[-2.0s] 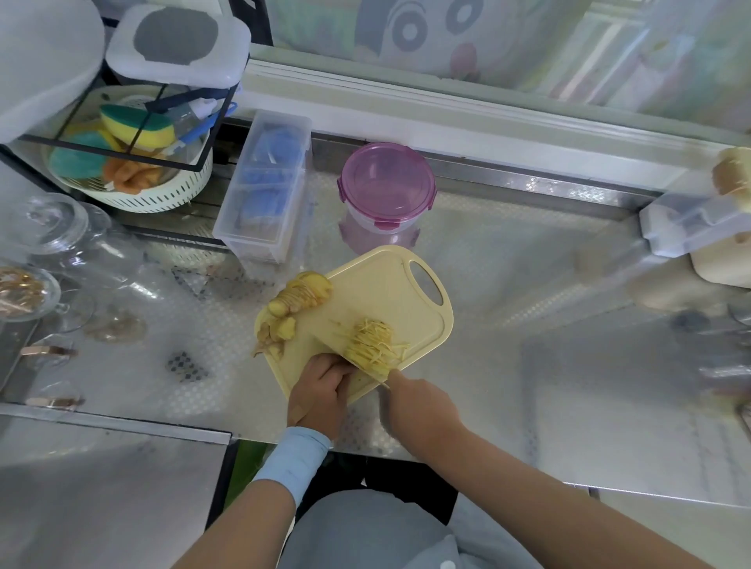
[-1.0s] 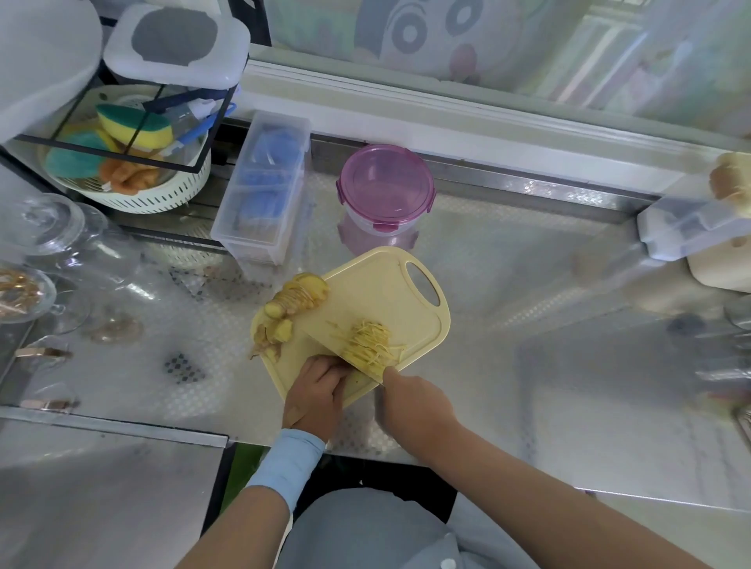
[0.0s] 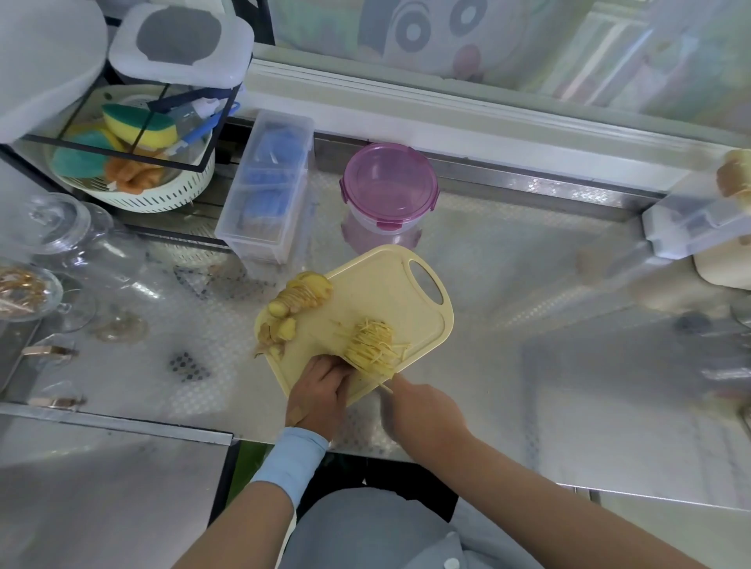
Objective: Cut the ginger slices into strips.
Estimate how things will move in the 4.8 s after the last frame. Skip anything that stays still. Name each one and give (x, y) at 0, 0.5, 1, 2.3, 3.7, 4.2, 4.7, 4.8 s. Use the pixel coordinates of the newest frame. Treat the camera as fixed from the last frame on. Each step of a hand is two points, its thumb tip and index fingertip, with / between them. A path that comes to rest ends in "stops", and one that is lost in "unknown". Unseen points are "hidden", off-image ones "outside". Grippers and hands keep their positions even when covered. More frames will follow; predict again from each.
kitchen knife with black handle: (361, 371) (357, 367) (340, 352) (350, 365) (362, 375) (356, 371) (341, 359) (353, 368)

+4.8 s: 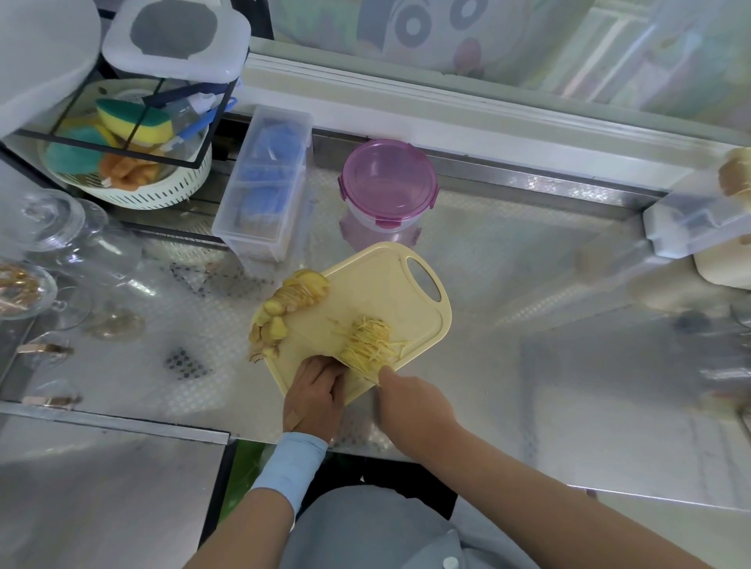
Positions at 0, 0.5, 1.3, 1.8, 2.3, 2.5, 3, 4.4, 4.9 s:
kitchen knife with black handle: (351, 367) (337, 354) (335, 353) (344, 364) (354, 373) (345, 367) (356, 373) (350, 369) (333, 353)

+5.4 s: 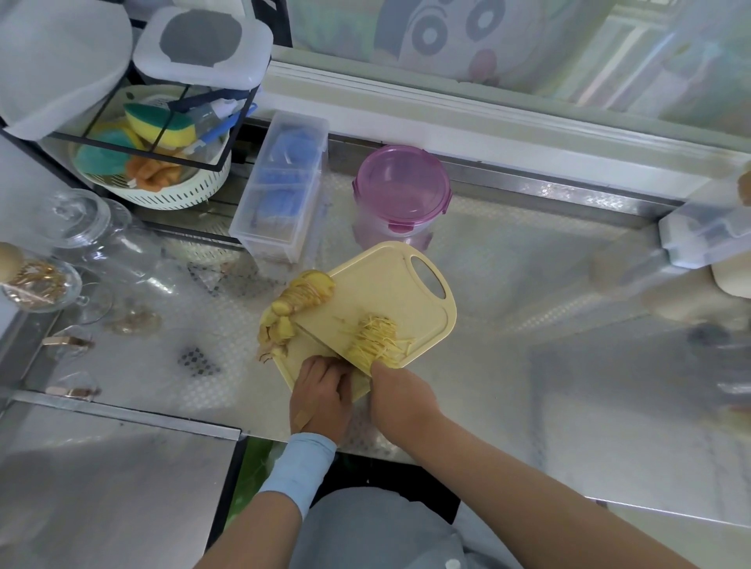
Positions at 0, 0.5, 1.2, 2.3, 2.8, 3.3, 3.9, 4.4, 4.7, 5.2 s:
kitchen knife with black handle: (340, 354) (352, 365) (353, 369) (360, 351) (384, 317) (406, 299) (424, 308) (395, 349) (396, 323) (400, 312)
yellow cutting board: (358, 316) (358, 316) (358, 316) (358, 316) (358, 315) (351, 326) stops
pile of ginger strips: (374, 343) (375, 346) (375, 345) (379, 329) (405, 302) (409, 335) (409, 335) (407, 323) (416, 298) (418, 292)
left hand: (340, 377)/(346, 377) (340, 377)/(345, 378) (343, 376)/(346, 378) (338, 402)/(324, 377) (355, 394)/(337, 365) (330, 411)/(334, 369) (411, 362)/(391, 353) (342, 373)/(327, 346) (342, 379)/(327, 339) (312, 361)/(315, 329)
right hand: (387, 389)/(379, 384) (393, 395)/(391, 390) (398, 401)/(388, 388) (395, 373)/(404, 381) (418, 339)/(428, 349) (441, 324)/(454, 335) (464, 335)/(474, 341) (442, 354)/(453, 358) (441, 332)/(450, 338) (442, 327)/(452, 335)

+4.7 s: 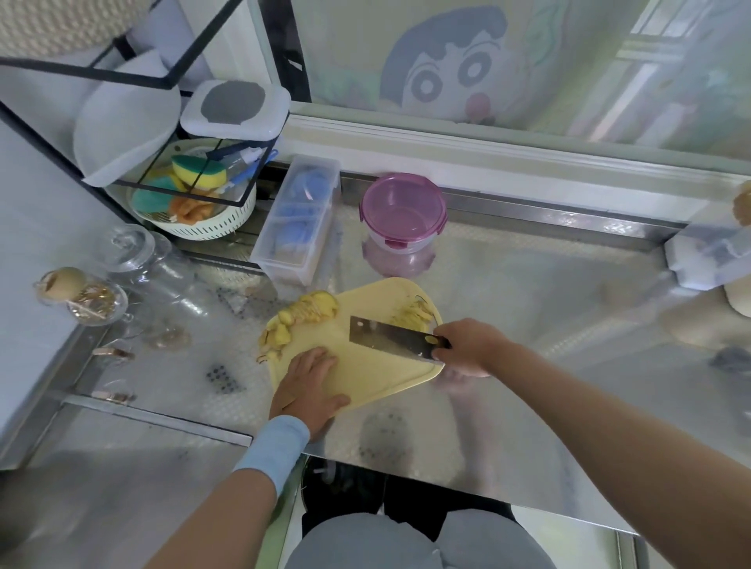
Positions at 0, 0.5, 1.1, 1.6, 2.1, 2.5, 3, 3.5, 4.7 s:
kitchen knife with black handle: (397, 340) (401, 330) (430, 309) (414, 314) (413, 306) (411, 312) stops
pile of ginger strips: (413, 316) (415, 311) (406, 327) (399, 335) (392, 356) stops
stack of ginger slices: (313, 307) (313, 307) (313, 307) (313, 307) (313, 307) (313, 307) (312, 301) (312, 303) (327, 317)
left hand: (346, 392)/(334, 354) (318, 375)/(323, 345) (381, 349)/(382, 309) (371, 348)/(370, 309) (368, 378)/(381, 323) (348, 337)/(354, 304) (296, 321)/(292, 287) (281, 326)/(283, 310) (336, 343)/(333, 292)
right hand: (438, 349)/(447, 354) (439, 344)/(448, 351) (458, 341)/(452, 340) (446, 340)/(442, 339) (443, 323)/(444, 317) (435, 335)/(438, 326) (324, 305)/(333, 280) (311, 315)/(334, 289) (333, 321)/(331, 314)

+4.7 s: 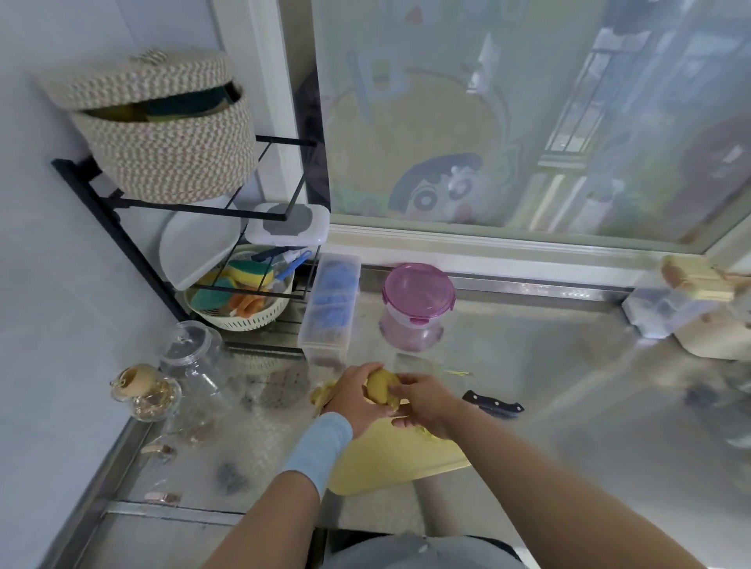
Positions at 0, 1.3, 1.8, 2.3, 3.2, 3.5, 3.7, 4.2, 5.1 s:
stack of ginger slices: (381, 387) (383, 442) (382, 439) (383, 431) (382, 438) (380, 439) (382, 438) (375, 444) (371, 441)
left hand: (393, 410)/(383, 365) (388, 457)/(370, 418) (389, 454)/(379, 418) (393, 447)/(380, 407) (379, 457)/(375, 421) (373, 450)/(377, 425) (374, 449)/(378, 425) (364, 432)/(372, 420) (375, 458)/(366, 418)
right hand: (387, 390)/(382, 385) (388, 437)/(394, 436) (392, 439)/(392, 437) (391, 430)/(385, 426) (391, 430)/(387, 413) (387, 438)/(380, 418) (384, 443)/(376, 418) stops

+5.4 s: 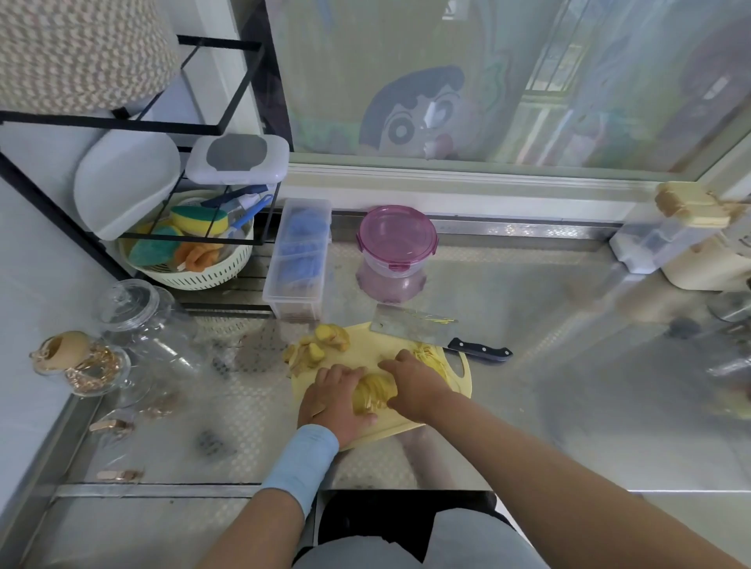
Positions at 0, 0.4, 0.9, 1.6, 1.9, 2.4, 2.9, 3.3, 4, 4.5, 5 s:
kitchen knife with black handle: (428, 328) (428, 328) (428, 328) (430, 328) (440, 317) (401, 372) (385, 379) (382, 384) (382, 380) (381, 384) (380, 389)
stack of ginger slices: (373, 391) (367, 394) (370, 398) (378, 397) (378, 397) (377, 394) (366, 405) (375, 404) stops
left hand: (376, 409)/(363, 362) (369, 410)/(357, 368) (374, 410)/(352, 362) (398, 330)/(409, 316) (369, 355)/(372, 344) (390, 401)/(371, 374) (363, 433)/(347, 397) (363, 407)/(375, 394) (349, 426)/(380, 394) (348, 438)/(371, 414) (352, 429)/(376, 404)
right hand: (390, 401)/(381, 360) (379, 408)/(372, 369) (384, 409)/(378, 361) (454, 342)/(448, 309) (459, 339)/(455, 317) (433, 405)/(422, 386) (421, 403)/(406, 386) (418, 402)/(401, 386) (420, 400)/(400, 390) (406, 399)/(403, 399) (423, 413)/(411, 409)

